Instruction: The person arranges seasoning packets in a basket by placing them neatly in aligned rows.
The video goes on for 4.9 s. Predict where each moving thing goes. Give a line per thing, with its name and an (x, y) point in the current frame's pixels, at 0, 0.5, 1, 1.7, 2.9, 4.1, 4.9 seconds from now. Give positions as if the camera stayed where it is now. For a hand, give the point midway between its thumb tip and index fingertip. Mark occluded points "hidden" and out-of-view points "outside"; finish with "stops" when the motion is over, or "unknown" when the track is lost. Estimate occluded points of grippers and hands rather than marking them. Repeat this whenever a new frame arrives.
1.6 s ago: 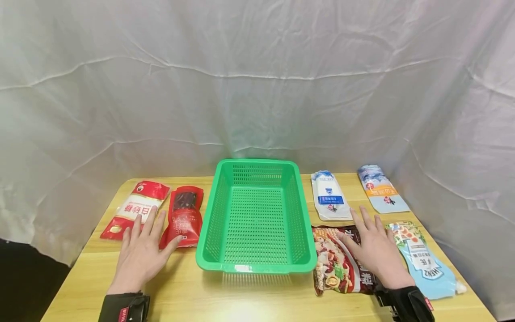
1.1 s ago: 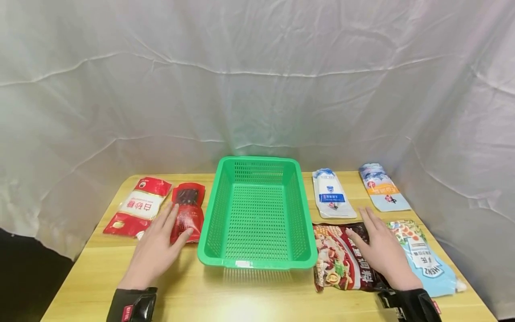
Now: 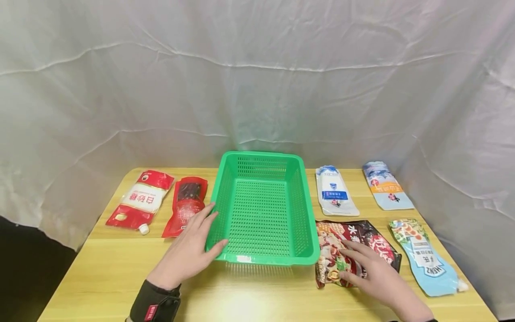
dark red and black fish seasoning packet: (354, 252) (354, 252) (355, 251) (357, 249) (359, 206) (283, 188) (280, 189)
left hand: (224, 226) (218, 224) (217, 225) (217, 225) (218, 224) (242, 200) (254, 193)
right hand: (339, 261) (339, 266) (342, 262) (341, 257) (357, 216) (290, 199) (283, 207)

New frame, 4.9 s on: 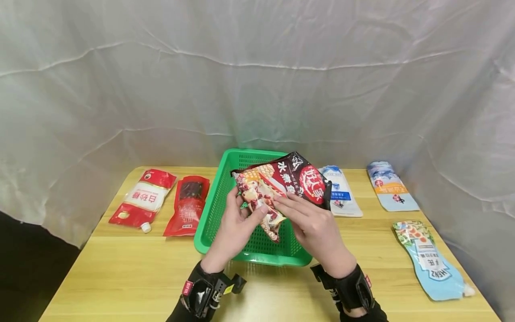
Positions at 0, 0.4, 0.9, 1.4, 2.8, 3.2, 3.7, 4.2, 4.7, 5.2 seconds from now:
dark red and black fish seasoning packet: (281, 190) (276, 188) (265, 178) (260, 170) (275, 170) (282, 167) (282, 175) (265, 191) (267, 195) (275, 209)
left hand: (255, 193) (252, 192) (241, 188) (236, 186) (250, 190) (242, 186) (250, 195) (247, 192) (248, 194) (256, 204)
right hand: (285, 208) (282, 208) (287, 200) (311, 185) (292, 192) (301, 188) (305, 188) (294, 199) (297, 192) (303, 199)

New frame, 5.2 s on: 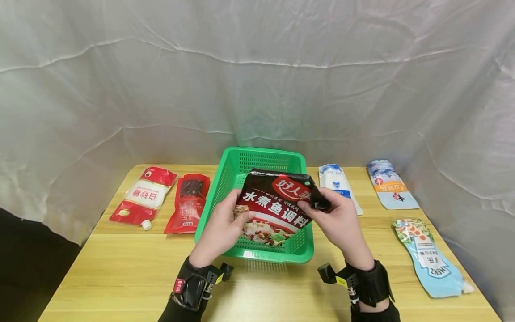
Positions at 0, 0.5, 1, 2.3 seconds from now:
dark red and black fish seasoning packet: (275, 207) (272, 202) (271, 167) (265, 157)
left hand: (256, 202) (248, 199) (235, 219) (242, 255)
right hand: (304, 197) (300, 192) (299, 157) (282, 143)

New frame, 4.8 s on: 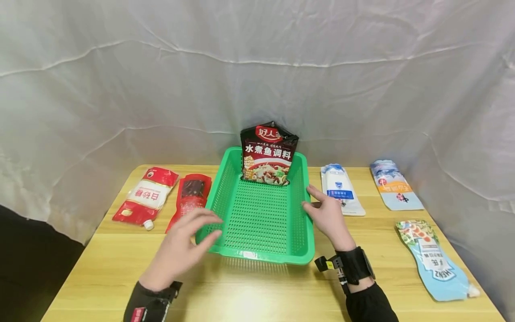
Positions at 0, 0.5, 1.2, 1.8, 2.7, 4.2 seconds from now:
red and white spouted sugar pouch: (146, 195) (146, 195) (149, 197) (151, 198) (153, 196) (172, 184)
left hand: (223, 229) (168, 179) (154, 179) (149, 191) (149, 184) (159, 169)

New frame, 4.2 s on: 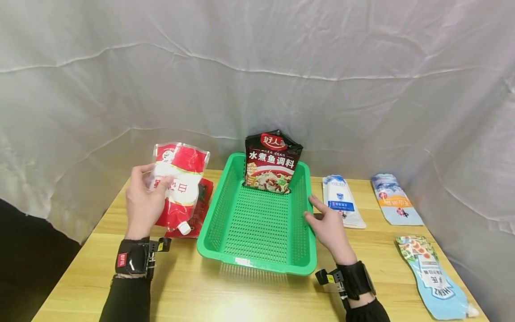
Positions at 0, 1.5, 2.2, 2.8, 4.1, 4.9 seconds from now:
red and white spouted sugar pouch: (176, 187) (250, 208) (271, 219) (272, 222) (264, 256) (255, 231)
left hand: (164, 171) (240, 191) (259, 202) (256, 198) (263, 218) (239, 198)
right hand: (308, 203) (304, 200) (285, 208) (289, 209) (276, 236) (289, 220)

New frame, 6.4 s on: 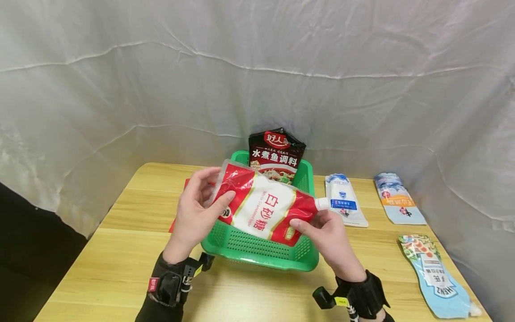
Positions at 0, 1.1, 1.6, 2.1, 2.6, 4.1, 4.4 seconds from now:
red and white spouted sugar pouch: (266, 207) (269, 219) (271, 205) (274, 200) (277, 204) (267, 225) (265, 216)
left hand: (229, 183) (241, 205) (236, 195) (238, 192) (246, 198) (259, 206) (254, 200)
right hand: (294, 215) (304, 216) (316, 195) (315, 198) (318, 200) (289, 215) (292, 195)

